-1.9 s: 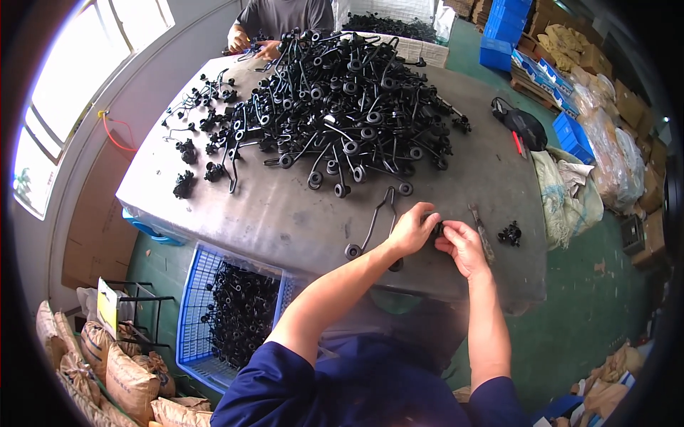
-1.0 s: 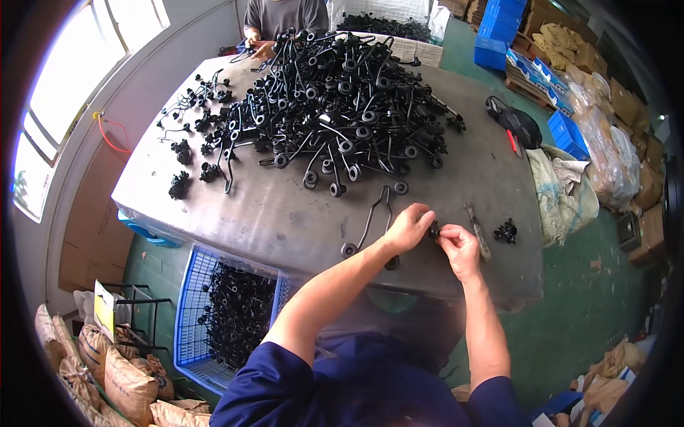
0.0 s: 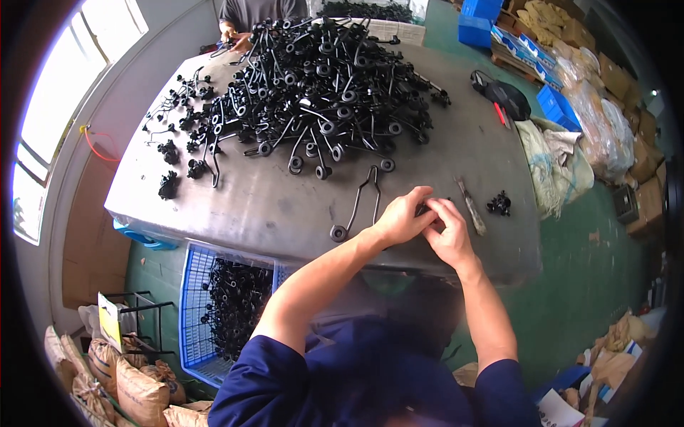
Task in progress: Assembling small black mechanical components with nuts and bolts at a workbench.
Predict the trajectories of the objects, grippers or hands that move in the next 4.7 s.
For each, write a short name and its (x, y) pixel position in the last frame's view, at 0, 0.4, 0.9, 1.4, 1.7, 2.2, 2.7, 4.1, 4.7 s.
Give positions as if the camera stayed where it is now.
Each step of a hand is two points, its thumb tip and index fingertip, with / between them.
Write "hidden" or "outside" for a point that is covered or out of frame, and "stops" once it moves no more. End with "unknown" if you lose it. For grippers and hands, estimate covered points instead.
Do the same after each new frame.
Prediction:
black wire saddle frame with two coil springs: (367, 201) (370, 203) (407, 221) (407, 227) (406, 229) (404, 229) (406, 229) (403, 225) (401, 225)
small black clamp with bolt: (426, 211) (425, 218) (425, 208) (422, 206) (418, 209) (405, 215) stops
left hand: (433, 215)/(426, 191) (360, 209)/(356, 194) (397, 222)/(396, 202) (416, 210)/(416, 192) (410, 199)/(404, 200) (397, 207)/(396, 207) (398, 204)/(400, 203) (402, 209)/(401, 198) (411, 218)/(402, 201)
right hand: (423, 225)/(428, 198) (415, 227)/(421, 208) (424, 217)/(427, 197) (419, 220)/(417, 199) (406, 215)/(410, 195) (403, 224)/(404, 205) (404, 225)/(406, 206) (421, 214)/(423, 215) (429, 213)/(432, 205)

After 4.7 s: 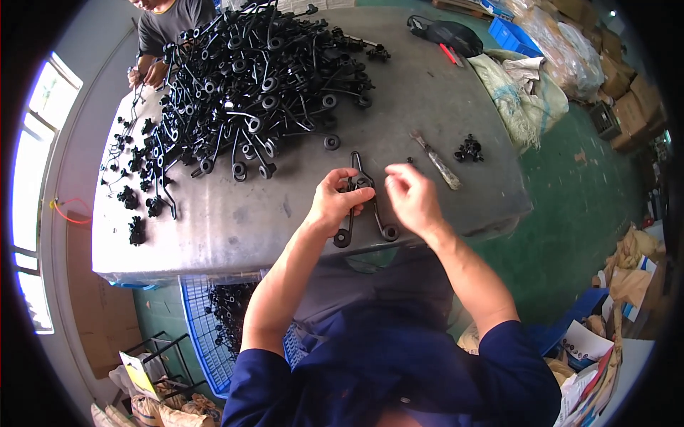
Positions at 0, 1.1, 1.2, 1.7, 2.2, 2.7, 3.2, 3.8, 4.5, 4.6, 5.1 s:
black wire saddle frame with two coil springs: (363, 201) (364, 203) (364, 202) (366, 202) (368, 203) (369, 202) (369, 201) (372, 201) (357, 191) (354, 190) (359, 185)
small black clamp with bolt: (361, 186) (353, 189) (353, 189) (356, 190) (362, 190) (364, 190) (365, 190) (368, 191) (350, 182) (346, 179) (371, 198)
metal wrench with wrapped handle: (436, 160) (436, 160) (436, 160) (436, 160) (436, 160) (436, 160) (436, 160) (436, 160) (425, 176) (410, 184) (429, 206)
small black nut: (409, 160) (409, 160) (409, 160) (398, 169) (379, 190) hidden hidden hidden hidden hidden hidden
left hand: (370, 191)/(358, 174) (343, 160)/(362, 175) (342, 160)/(362, 174) (347, 162)/(365, 175) (354, 163)/(367, 176) (358, 163)/(369, 176) (360, 163)/(370, 176) (363, 165)/(371, 176) (357, 176)/(343, 162) (348, 172)/(333, 161) (386, 207)/(373, 179)
right hand: (390, 180)/(391, 171) (372, 197)/(366, 182) (377, 190)/(373, 171) (401, 175)/(400, 168) (383, 192)/(381, 188) (382, 188)/(388, 194) (380, 183)/(387, 203) (380, 187)/(382, 201) (429, 194)/(434, 185) (422, 199)/(426, 193) (449, 184)/(449, 178)

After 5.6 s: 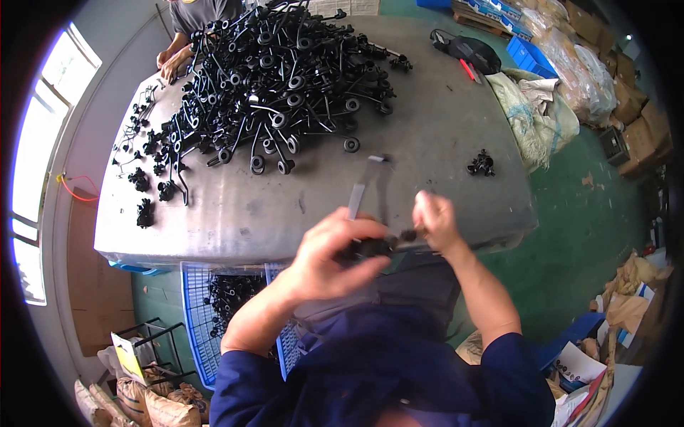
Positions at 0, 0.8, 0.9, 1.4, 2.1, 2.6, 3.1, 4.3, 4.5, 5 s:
black wire saddle frame with two coil springs: (369, 208) (244, 339) hidden hidden hidden hidden hidden hidden hidden hidden
metal wrench with wrapped handle: (417, 222) (432, 154) (438, 150) (447, 152) (423, 162) (429, 164) (427, 163) (420, 159) (429, 167) (429, 167)
black wire saddle frame with two coil springs: (181, 175) (181, 175) (181, 175) (181, 175) (181, 175) (178, 183) (171, 168) (346, 160) (346, 160) (387, 190)
small black clamp with bolt: (168, 190) (168, 190) (168, 190) (168, 190) (168, 190) (168, 190) hidden (175, 190) (182, 207) (275, 195)
left hand: (378, 261)/(379, 231) (239, 334)/(235, 326) (250, 346)/(246, 338) (230, 360)/(223, 359) (199, 176)/(178, 180) (190, 186)/(185, 194) (173, 200)/(164, 186) (177, 194)/(166, 187) (190, 208)/(176, 204) (285, 208)/(265, 184)
right hand: (419, 199)/(417, 220) (446, 163)/(450, 164) (451, 162)/(454, 162) (456, 159)/(459, 162) (440, 177)/(447, 172) (436, 177)/(443, 173) (434, 177)/(441, 173) (421, 172)/(427, 152) (380, 170)/(380, 143) (391, 205)/(410, 185)

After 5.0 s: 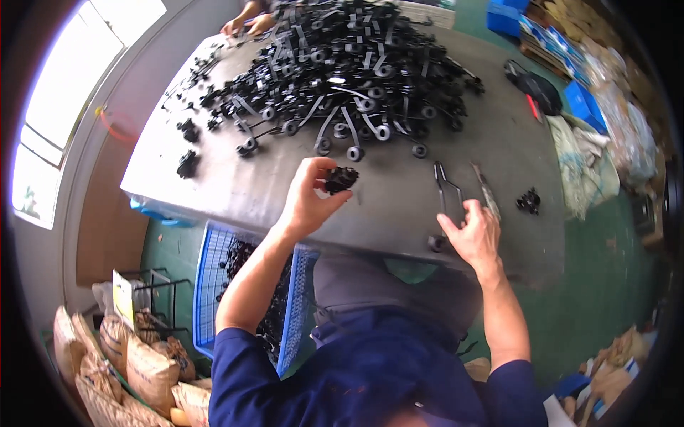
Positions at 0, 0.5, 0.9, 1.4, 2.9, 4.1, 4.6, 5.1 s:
black wire saddle frame with two coil springs: (449, 203) (458, 211) (458, 211) (447, 198) (414, 192) stops
small black clamp with bolt: (340, 179) (427, 201) (463, 199) (475, 203) (451, 196) (454, 191) stops
left hand: (346, 194)/(332, 167) (429, 217)/(434, 185) (466, 210)/(468, 180) (443, 219)/(459, 194) (458, 194)/(451, 173) (459, 186)/(452, 171) (466, 187)/(457, 173) (466, 190)/(459, 172)
right hand: (444, 218)/(465, 203) (451, 210)/(455, 196) (476, 204)/(462, 191) (483, 206)/(489, 197) (469, 206)/(466, 203) (473, 202)/(469, 196) (473, 206)/(476, 195) (475, 209)/(481, 194)

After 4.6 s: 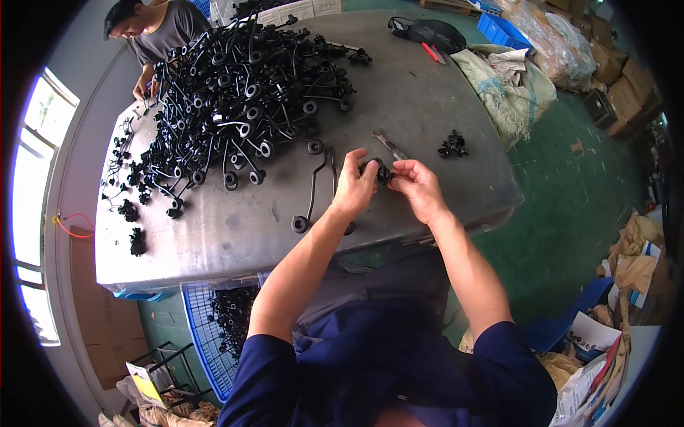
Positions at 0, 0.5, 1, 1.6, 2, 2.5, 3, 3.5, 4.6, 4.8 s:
black wire saddle frame with two coil springs: (323, 189) (323, 189) (323, 189) (351, 200) (347, 202) (344, 203) (344, 204) (344, 203) (349, 205) (350, 205)
small black clamp with bolt: (376, 172) (374, 170) (371, 189) (369, 186) (358, 184) (359, 189) (359, 192) (359, 190) (344, 186) (341, 188)
left hand: (376, 162)/(365, 152) (379, 165)/(367, 150) (370, 186)/(356, 152) (347, 193)/(342, 178) (347, 192)/(340, 174) (342, 196)/(337, 184) (346, 200)/(342, 186) (338, 196)/(336, 185) stops
right hand: (393, 176)/(393, 165) (398, 178)/(398, 161) (378, 198)/(375, 174) (365, 200)/(365, 176) (352, 199)/(351, 176) (356, 203)/(353, 179) (355, 205)/(354, 181) (354, 203)/(351, 181) (348, 194)/(346, 178) (348, 194)/(346, 177)

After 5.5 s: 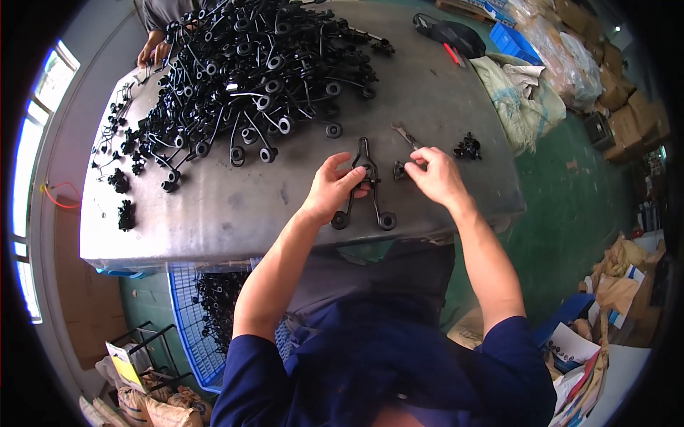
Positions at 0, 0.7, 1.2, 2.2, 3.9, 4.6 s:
black wire saddle frame with two coil springs: (363, 187) (364, 186) (362, 186) (360, 185) (370, 196) (371, 199)
small black nut: hidden hidden (420, 176) (420, 176) (382, 176) hidden
left hand: (359, 166)/(351, 155) (355, 165)/(353, 152) (370, 173)/(355, 156) (372, 168)/(361, 154) (369, 173)/(371, 161) (364, 163)/(374, 164)
right hand: (409, 165)/(414, 157) (381, 169)/(383, 169) (379, 178)/(377, 173) (383, 193)/(380, 179) (382, 179)/(390, 184) (383, 172)/(387, 189)

